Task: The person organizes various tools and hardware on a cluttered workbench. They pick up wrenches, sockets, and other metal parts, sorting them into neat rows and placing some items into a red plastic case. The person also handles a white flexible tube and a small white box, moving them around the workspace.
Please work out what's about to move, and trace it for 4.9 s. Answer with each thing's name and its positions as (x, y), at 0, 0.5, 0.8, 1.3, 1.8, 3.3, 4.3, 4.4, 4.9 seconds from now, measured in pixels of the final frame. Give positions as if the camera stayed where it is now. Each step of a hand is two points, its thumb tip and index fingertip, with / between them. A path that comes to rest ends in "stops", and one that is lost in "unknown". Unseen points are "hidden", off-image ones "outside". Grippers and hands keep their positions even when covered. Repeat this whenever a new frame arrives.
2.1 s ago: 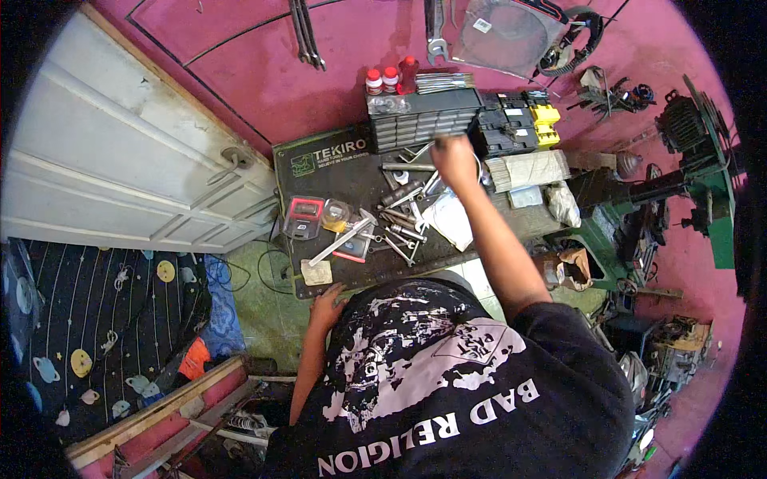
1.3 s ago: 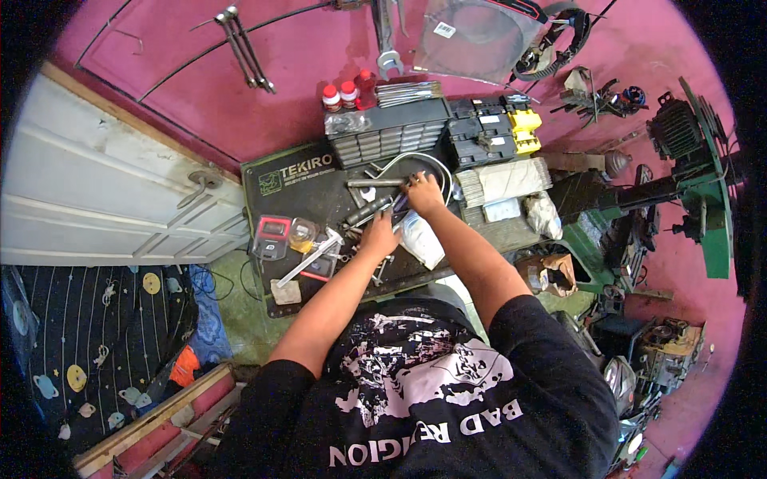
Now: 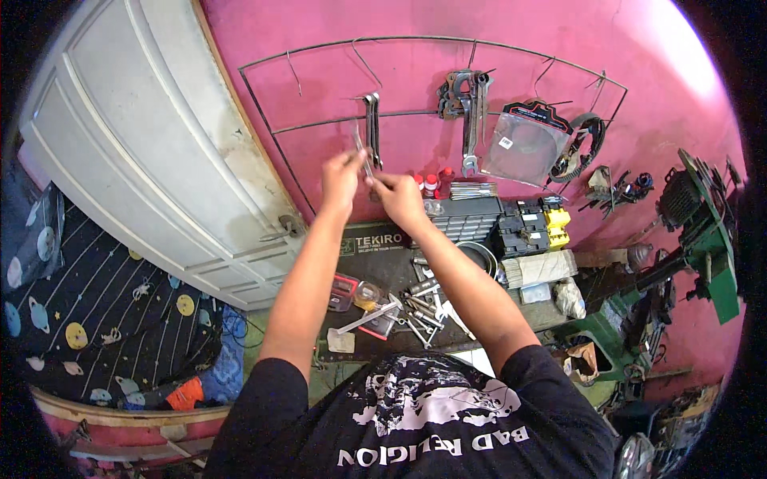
large steel wrench: (363, 156) (359, 130) (373, 130) (375, 131) (367, 129) stops
steel vernier caliper: (366, 319) (366, 319) (366, 319) (366, 319) (366, 319) (366, 319) (368, 309) (365, 302) (361, 294)
left hand: (363, 152)/(370, 152) (362, 123)/(370, 126) (377, 126)/(383, 130) (376, 120)/(374, 126) (370, 233)/(365, 235) (402, 349)/(397, 333) (345, 319)/(343, 314) (342, 308)/(339, 303) (394, 330)/(393, 322)
right hand: (367, 181)/(370, 181) (360, 153)/(364, 154) (377, 160)/(380, 162) (447, 324)/(448, 325) (441, 336)/(443, 324) (447, 330)/(444, 318) (440, 344)/(423, 333) (440, 344)/(425, 332) (425, 341)/(412, 327)

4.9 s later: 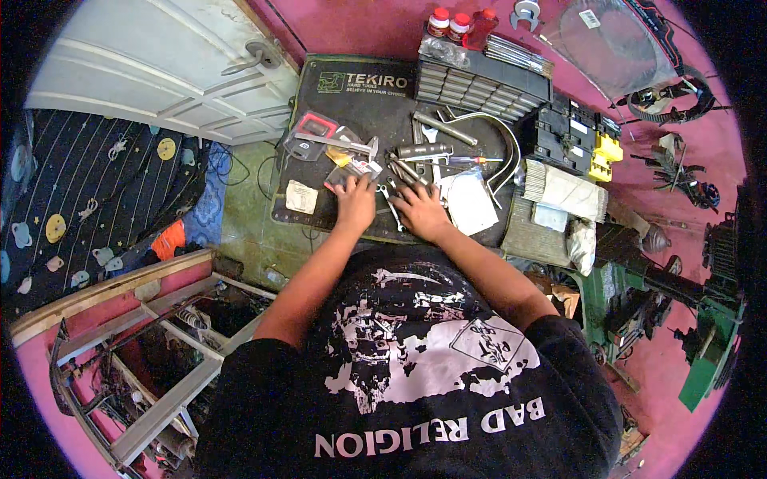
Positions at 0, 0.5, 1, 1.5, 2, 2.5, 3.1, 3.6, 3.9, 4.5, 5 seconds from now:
steel combination wrench: (368, 178) (370, 176) (362, 187) (305, 70) outside outside outside stops
red and grey blister pack: (348, 177) (366, 188) (363, 182) stops
left hand: (371, 194)/(372, 183) (359, 169)/(361, 157) (353, 176)/(356, 176) (324, 93)/(325, 90) outside outside (316, 9)/(323, 12) (384, 205)/(382, 203) (392, 210)/(391, 201) (374, 219)/(376, 209) (358, 213)/(356, 207)
right hand: (404, 218)/(393, 197) (385, 204)/(383, 173) (380, 220)/(378, 227) (336, 132)/(336, 118) outside outside (391, 172)/(388, 169) (409, 227)/(420, 217) (402, 234)/(419, 225) (408, 227)/(420, 224) (392, 217)/(390, 210)

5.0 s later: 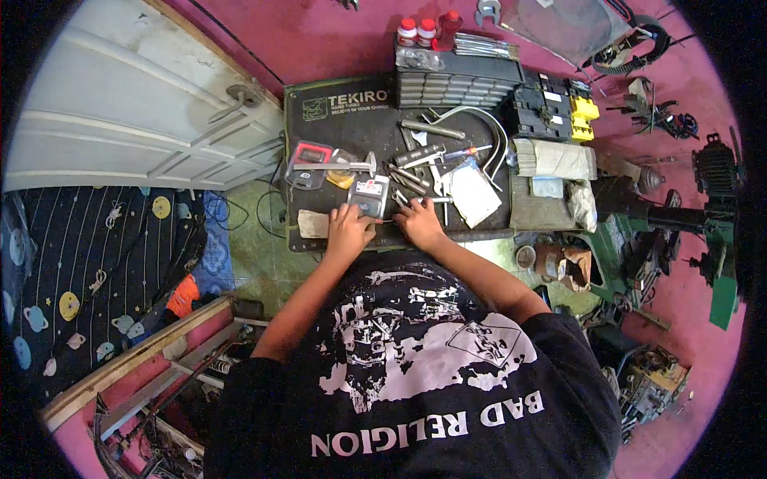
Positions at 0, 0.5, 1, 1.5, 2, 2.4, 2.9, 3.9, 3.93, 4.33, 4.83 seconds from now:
dark combination wrench: (383, 222) (306, 152) (236, 19) outside outside outside outside outside outside hidden hidden
shiny combination wrench: (405, 214) (405, 214) (405, 214) (405, 214) (405, 214) (405, 214) (404, 215) (262, 30) (249, 19) outside outside
left hand: (370, 228)/(367, 222) (286, 122)/(292, 125) (228, 1)/outside outside (276, 17)/(275, 19) (398, 213)/(389, 212) (401, 222)/(403, 222) (268, 32)/(277, 33) (259, 18)/(269, 19) outside outside
right hand: (402, 223)/(398, 218) (331, 170)/(317, 168) (254, 49)/(258, 49) outside (390, 159)/(388, 151) (427, 232)/(438, 230) (418, 233)/(425, 226) (284, 64)/(288, 62) (274, 51)/(277, 50) outside outside

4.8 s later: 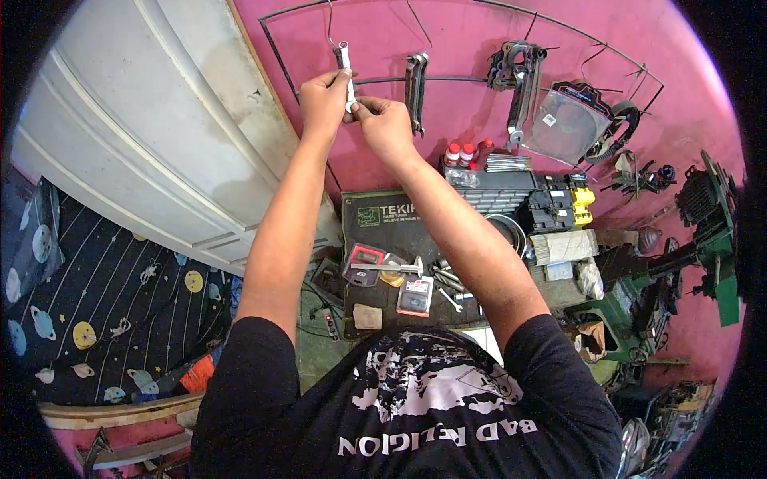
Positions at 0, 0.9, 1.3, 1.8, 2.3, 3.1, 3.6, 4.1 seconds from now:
small shiny combination wrench: (451, 299) (451, 299) (446, 298) (437, 293) (372, 159) (350, 82) (342, 76) (342, 76)
left hand: (347, 71)/(354, 73) (412, 224)/(406, 229) (442, 299)/(437, 299) (433, 287)/(435, 289) (373, 157)/(376, 156) (350, 74)/(354, 80) (377, 265)/(372, 268) (364, 340)/(357, 329)
right hand: (354, 104)/(349, 105) (459, 295)/(466, 296) (450, 315)/(458, 305) (439, 303)/(444, 304) (378, 182)/(377, 178) (363, 106)/(359, 105) (477, 328)/(475, 325) (495, 318)/(506, 287)

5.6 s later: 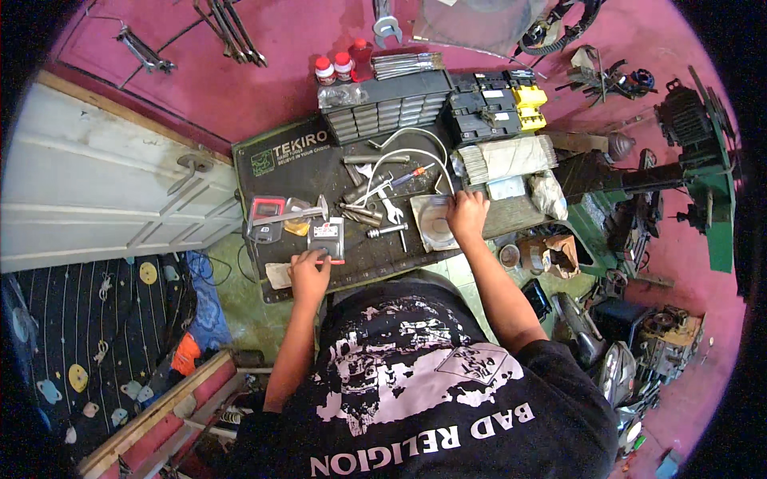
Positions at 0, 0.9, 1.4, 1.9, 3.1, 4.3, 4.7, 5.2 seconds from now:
flat white plastic packet: (435, 223) (432, 216) (432, 216) (432, 216) (432, 216) (432, 216) (432, 216) (432, 206)
U-shaped metal strap: (410, 151) (421, 146) outside outside hidden outside hidden hidden
U-shaped metal strap: (416, 131) (416, 131) (416, 131) (416, 131) (420, 136) outside outside hidden
left hand: (328, 260)/(323, 254) (349, 220)/(336, 189) outside (397, 26)/(388, 9) (392, 178)/(389, 175) outside (417, 145)/(403, 121) (431, 235)/(417, 217)
right hand: (450, 197)/(456, 199) (461, 211)/(457, 205) (580, 50)/(581, 43) (540, 31)/(543, 16) (450, 197)/(446, 187) (546, 34)/(542, 17) (481, 164)/(482, 145) (445, 225)/(454, 209)

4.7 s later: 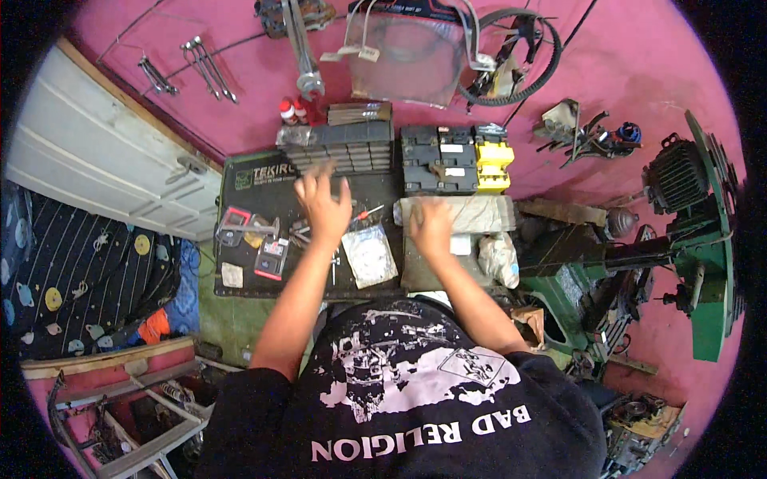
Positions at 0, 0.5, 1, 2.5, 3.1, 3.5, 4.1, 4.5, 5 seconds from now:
red and grey blister pack: (271, 257) (271, 257) (271, 257) (270, 258) (285, 263) (294, 270) (337, 266) stops
flat white plastic packet: (369, 255) (375, 250) (377, 256) (385, 247) (379, 252) stops
T-handle tap wrench: (321, 261) (321, 261) (321, 261) (321, 261) (320, 254) (313, 238) (313, 240) (313, 240) (323, 231)
shiny open-end wrench: (329, 240) (329, 240) (329, 240) (329, 240) (326, 235) (322, 224) stops
left hand: (346, 187)/(333, 164) (372, 277)/(363, 258) (347, 280)/(351, 271) (272, 281)/(268, 259) (287, 285)/(284, 265) (295, 292)/(294, 272) (334, 287)/(334, 267) (339, 280)/(337, 262) (320, 242)/(324, 237)
right hand: (415, 215)/(418, 196) (387, 271)/(401, 257) (391, 267)/(405, 254) (374, 264)/(403, 253) (334, 260)/(344, 235) (322, 245)/(337, 233) (341, 290)/(345, 267) (357, 285)/(353, 265) (367, 283)/(374, 259)

